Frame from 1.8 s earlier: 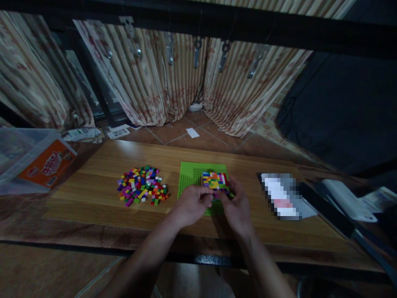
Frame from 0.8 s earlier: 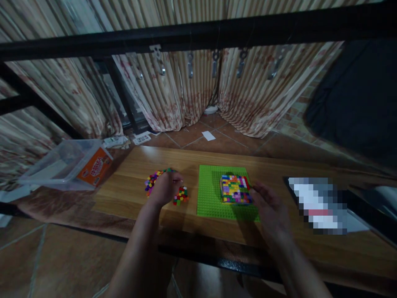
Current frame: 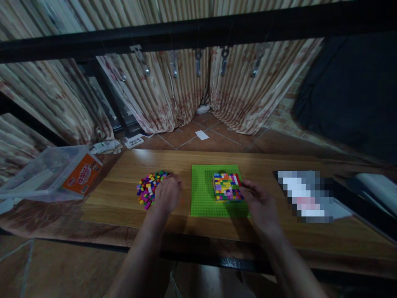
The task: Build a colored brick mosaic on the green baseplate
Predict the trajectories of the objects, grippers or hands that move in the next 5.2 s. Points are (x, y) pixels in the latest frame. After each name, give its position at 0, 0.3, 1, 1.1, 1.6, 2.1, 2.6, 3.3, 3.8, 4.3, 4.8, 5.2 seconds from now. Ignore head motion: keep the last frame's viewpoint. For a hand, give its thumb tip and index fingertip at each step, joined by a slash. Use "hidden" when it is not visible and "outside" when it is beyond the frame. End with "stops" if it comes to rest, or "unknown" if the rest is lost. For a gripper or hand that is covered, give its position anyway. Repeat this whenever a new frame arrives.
small yellow-green brick: hidden (211, 188) (227, 189) (227, 190) (224, 188) hidden hidden hidden hidden hidden hidden hidden
small white brick: hidden hidden hidden hidden hidden hidden hidden hidden (177, 179) (203, 182) (218, 187) (224, 190)
left hand: (180, 183)/(181, 187) (211, 188)/(212, 190) (229, 191)/(230, 194) (228, 192)/(230, 195) (220, 190)/(226, 182) (220, 190)/(226, 181) (220, 191)/(225, 181) (171, 184)/(175, 183) (176, 180)/(178, 180) (203, 184)/(205, 184) (219, 188)/(222, 188) (222, 192)/(226, 193)
right hand: (240, 186)/(242, 182) (240, 185)/(241, 181) (240, 187)/(240, 182) (240, 187)/(240, 182) (237, 187)/(239, 180) (229, 188)/(238, 176) (229, 188)/(239, 177) (233, 186)/(237, 180) stops

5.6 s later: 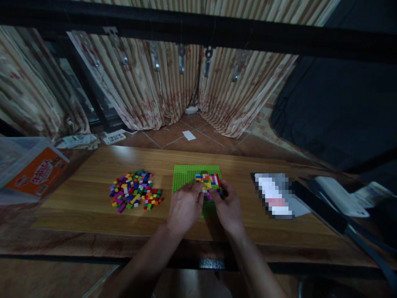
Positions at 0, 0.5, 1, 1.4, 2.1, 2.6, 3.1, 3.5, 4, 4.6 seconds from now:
small white brick: hidden hidden hidden hidden hidden (172, 177) (200, 193) (205, 194) (206, 192) hidden
left hand: (201, 193)/(204, 188) (201, 193)/(204, 188) (200, 193)/(205, 187) (167, 182)/(172, 178) (148, 184)/(150, 184) (172, 179)/(174, 176) (199, 196)/(203, 195) (204, 196)/(209, 196) (204, 196)/(208, 193) (203, 196)/(208, 188)

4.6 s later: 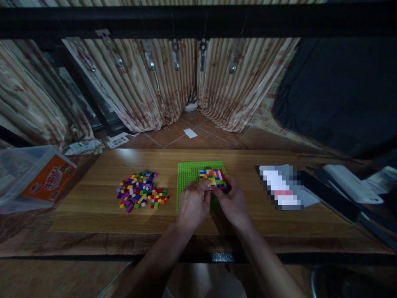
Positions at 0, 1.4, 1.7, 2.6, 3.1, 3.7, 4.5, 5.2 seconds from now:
small red-orange brick: hidden hidden hidden hidden hidden (180, 190) (208, 187) hidden
left hand: (207, 191)/(212, 184) (164, 181)/(169, 179) (160, 193)/(165, 190) unknown

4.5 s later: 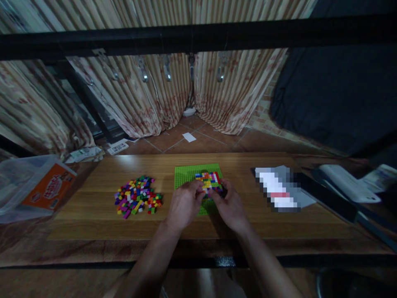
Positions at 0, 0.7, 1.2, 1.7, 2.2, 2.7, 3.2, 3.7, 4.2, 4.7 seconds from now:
left hand: (202, 193)/(204, 188) (200, 194)/(205, 183) (185, 190)/(189, 183) unknown

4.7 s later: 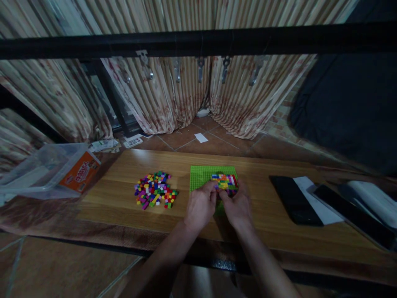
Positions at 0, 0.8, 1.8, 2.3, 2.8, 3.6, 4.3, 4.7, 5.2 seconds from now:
small pale brick: hidden hidden (211, 187) (220, 192) (226, 189) (219, 193) (218, 189) hidden hidden
left hand: (215, 193)/(220, 185) (173, 196)/(180, 195) (215, 187)/(211, 186) (222, 192)/(218, 186) (211, 190)/(209, 186) (211, 193)/(213, 190) (216, 192)/(219, 190) stops

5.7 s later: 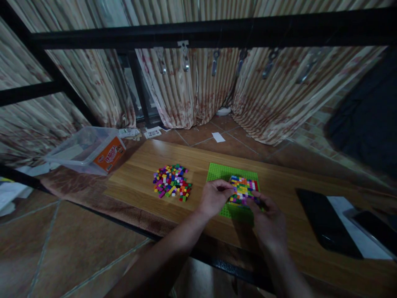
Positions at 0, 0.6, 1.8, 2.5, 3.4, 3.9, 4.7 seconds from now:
small orange brick: hidden hidden (200, 183) (226, 194) (225, 198) hidden hidden
left hand: (236, 191)/(235, 191) (234, 190)/(232, 189) (198, 184)/(201, 187) (225, 196)/(227, 197) (228, 195)/(226, 194) (232, 191)/(227, 192) (235, 190)/(226, 188)

